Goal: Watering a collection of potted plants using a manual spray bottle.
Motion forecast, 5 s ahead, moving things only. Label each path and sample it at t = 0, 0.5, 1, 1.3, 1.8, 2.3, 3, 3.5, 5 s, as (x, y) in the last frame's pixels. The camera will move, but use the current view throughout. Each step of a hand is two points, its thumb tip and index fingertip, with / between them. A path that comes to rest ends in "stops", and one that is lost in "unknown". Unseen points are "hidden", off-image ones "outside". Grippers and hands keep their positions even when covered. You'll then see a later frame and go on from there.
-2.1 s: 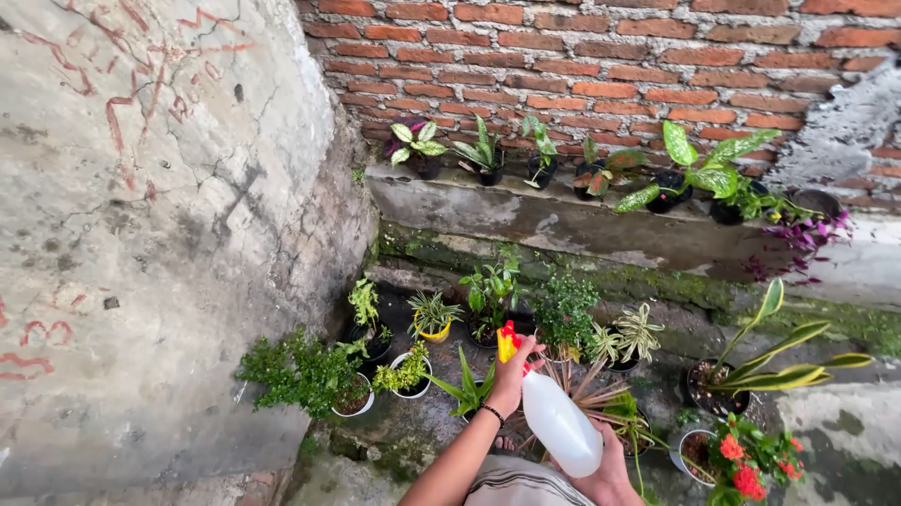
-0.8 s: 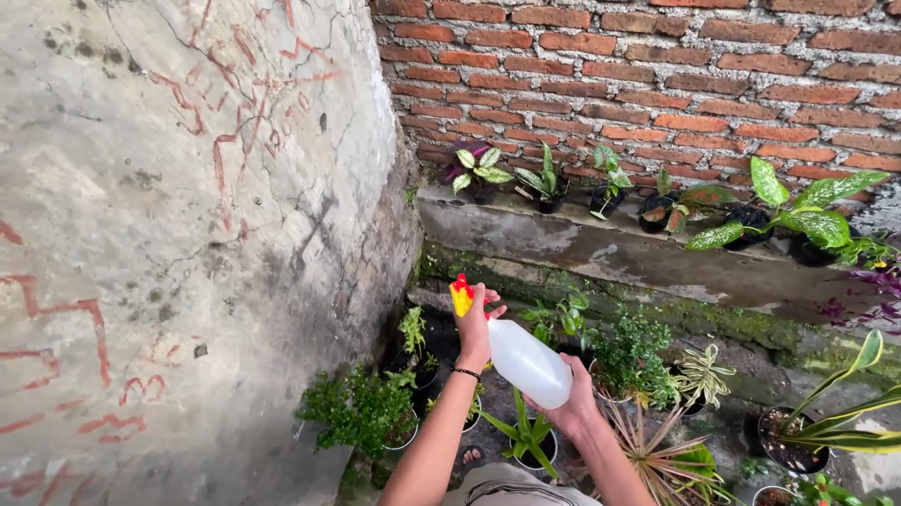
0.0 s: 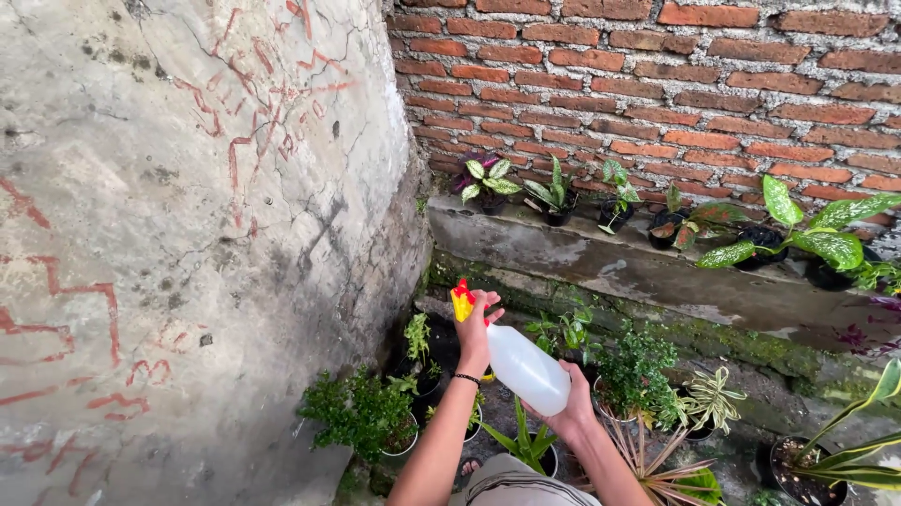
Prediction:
white spray bottle with yellow and red nozzle: (520, 363) (536, 374) stops
left hand: (483, 292)/(484, 293) (495, 301)/(498, 306) (498, 307)/(505, 309) (504, 308)/(504, 308) (502, 307)/(505, 318) (503, 307)/(504, 305) (499, 305)/(508, 320) (501, 304)/(508, 308) (497, 309)/(494, 302)
right hand: (560, 361)/(544, 365) (576, 371)/(557, 375) (582, 374)/(562, 377) (586, 376)/(564, 379) (584, 378)/(565, 380) (583, 376)/(564, 379) (584, 376)/(563, 379) (585, 374)/(565, 376) (584, 369)/(563, 371)

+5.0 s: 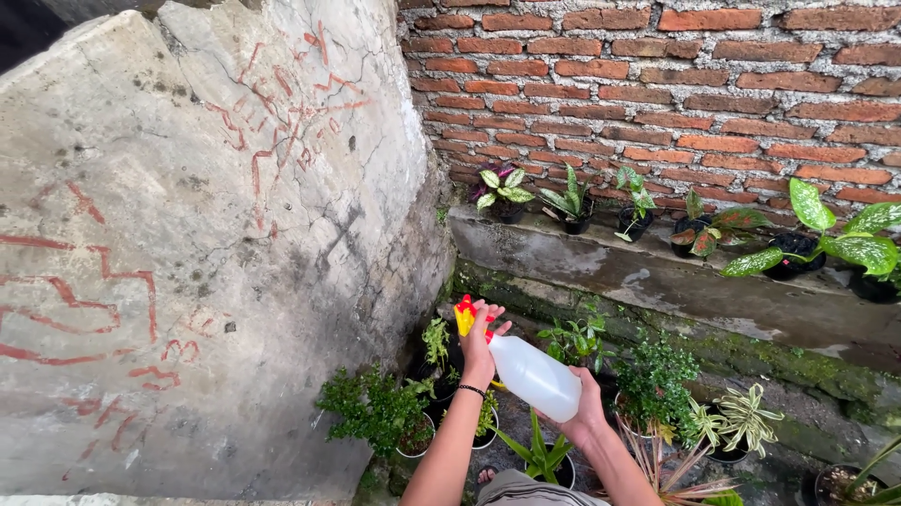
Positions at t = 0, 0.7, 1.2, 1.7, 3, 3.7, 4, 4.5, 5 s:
left hand: (485, 306)/(485, 300) (490, 299)/(499, 314) (492, 301)/(496, 302) (490, 302)/(496, 305) (490, 304)/(495, 316) (494, 308)/(492, 307) stops

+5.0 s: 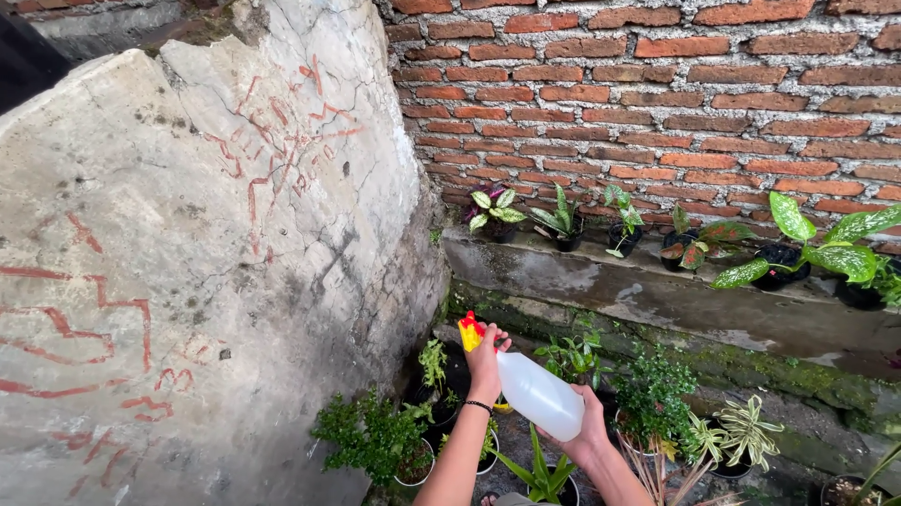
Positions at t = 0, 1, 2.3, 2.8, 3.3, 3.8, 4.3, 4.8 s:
left hand: (493, 325)/(489, 326) (492, 322)/(490, 324) (489, 326)/(498, 342) (486, 325)/(492, 326) (486, 325)/(491, 329) (484, 328)/(492, 355) (484, 332)/(490, 332) (490, 329)/(492, 332)

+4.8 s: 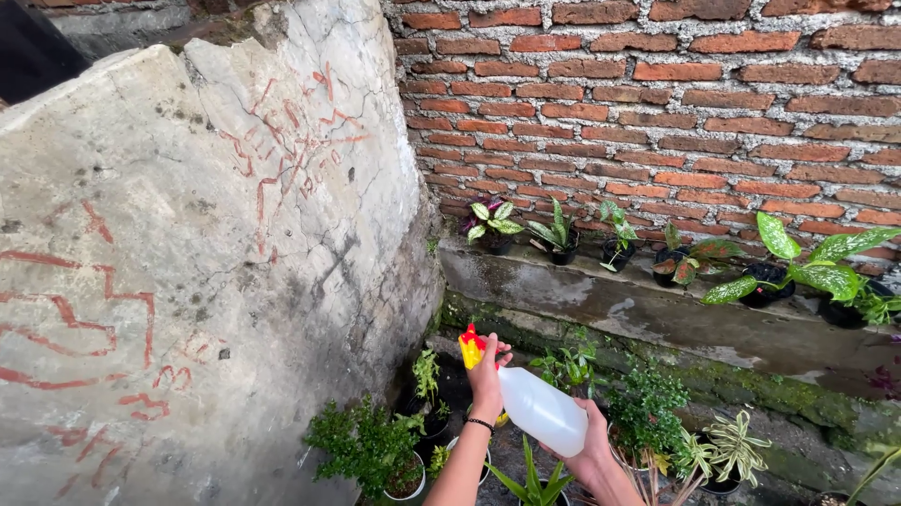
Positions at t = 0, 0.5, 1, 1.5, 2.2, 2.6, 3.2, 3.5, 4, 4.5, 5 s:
white spray bottle with yellow and red nozzle: (534, 405) (534, 405) (534, 406) (541, 404) (530, 376) (530, 371) (529, 369) (528, 372) (534, 372) (544, 366) (537, 375)
left hand: (493, 336)/(495, 339) (490, 336)/(496, 363) (494, 337)/(500, 343) (509, 330)/(505, 344) (531, 298)/(523, 304) (538, 292)/(526, 308) (539, 295)/(529, 296) (536, 296)/(526, 308) (543, 303)/(530, 294) (558, 365)/(538, 327) (558, 383)/(533, 334)
right hand: (575, 399)/(559, 400) (576, 398)/(557, 401) (576, 401)/(558, 403) (577, 403)/(561, 407) (548, 392)/(517, 390) (547, 390)/(515, 388) (543, 389)/(509, 387) (543, 392)/(508, 389) (551, 391)/(516, 388) (558, 386)/(529, 381) (571, 340)/(562, 326)

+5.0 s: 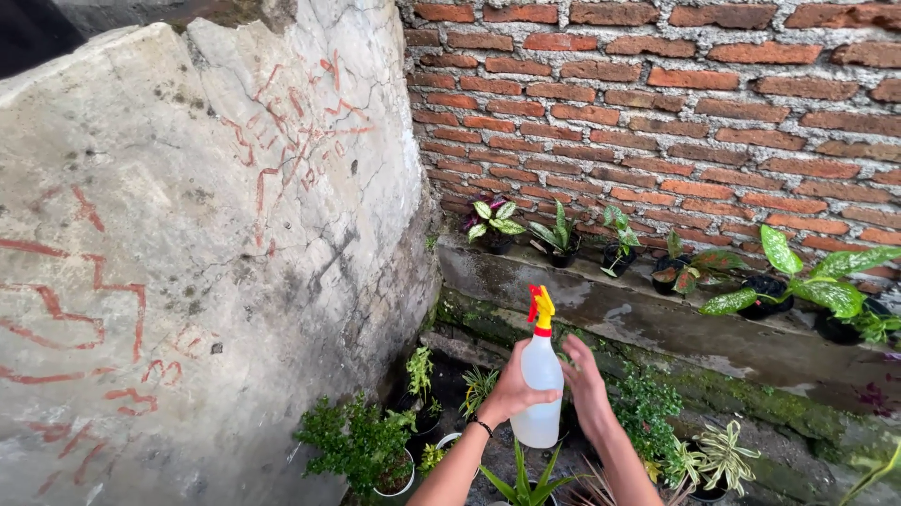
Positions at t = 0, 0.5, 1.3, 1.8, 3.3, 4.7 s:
white spray bottle with yellow and red nozzle: (538, 384) (543, 400) (542, 425) (558, 434) stops
left hand: (560, 394)/(535, 341) (569, 424)/(554, 353) (566, 450)/(559, 383) (578, 462)/(581, 394) stops
right hand: (575, 350)/(565, 334) (563, 314)/(553, 318) (582, 339)/(566, 335) (613, 358)/(604, 366) (616, 361)/(598, 359) (619, 362)/(602, 368)

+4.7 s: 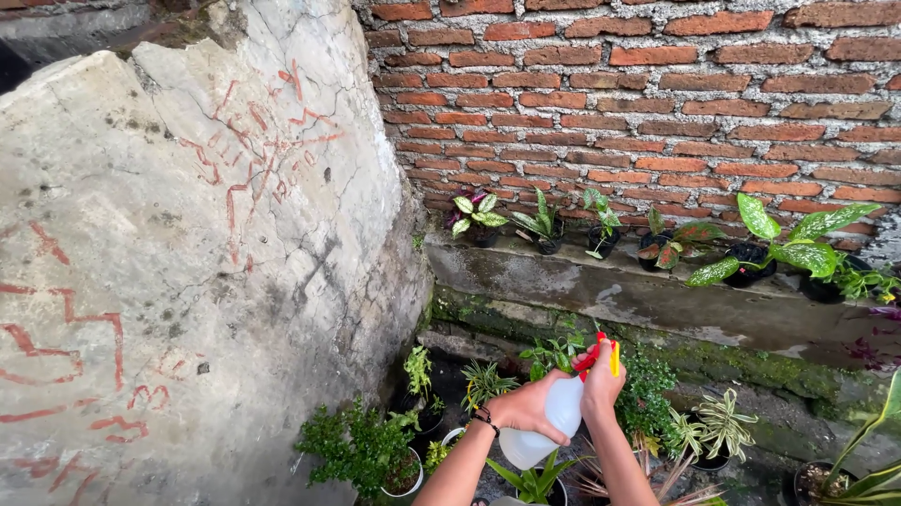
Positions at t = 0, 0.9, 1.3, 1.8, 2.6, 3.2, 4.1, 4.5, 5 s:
white spray bottle with yellow and red nozzle: (549, 417) (547, 419) (547, 421) (549, 426) (555, 425) (554, 427) (551, 430) (555, 434) (558, 436)
left hand: (567, 444)/(569, 379) (566, 446)/(567, 380) (565, 448)/(568, 382) (567, 454)/(568, 386) (573, 453)/(576, 385) (571, 455)/(576, 387) (570, 460)/(573, 391) (574, 464)/(577, 397) (578, 465)/(580, 397)
right hand: (604, 341)/(589, 349) (602, 343)/(583, 347) (603, 343)/(587, 354) (606, 349)/(585, 348) (617, 348)/(595, 350) (615, 348)/(592, 347) (607, 351)/(588, 350) (613, 356)/(594, 362) (619, 357)/(597, 356)

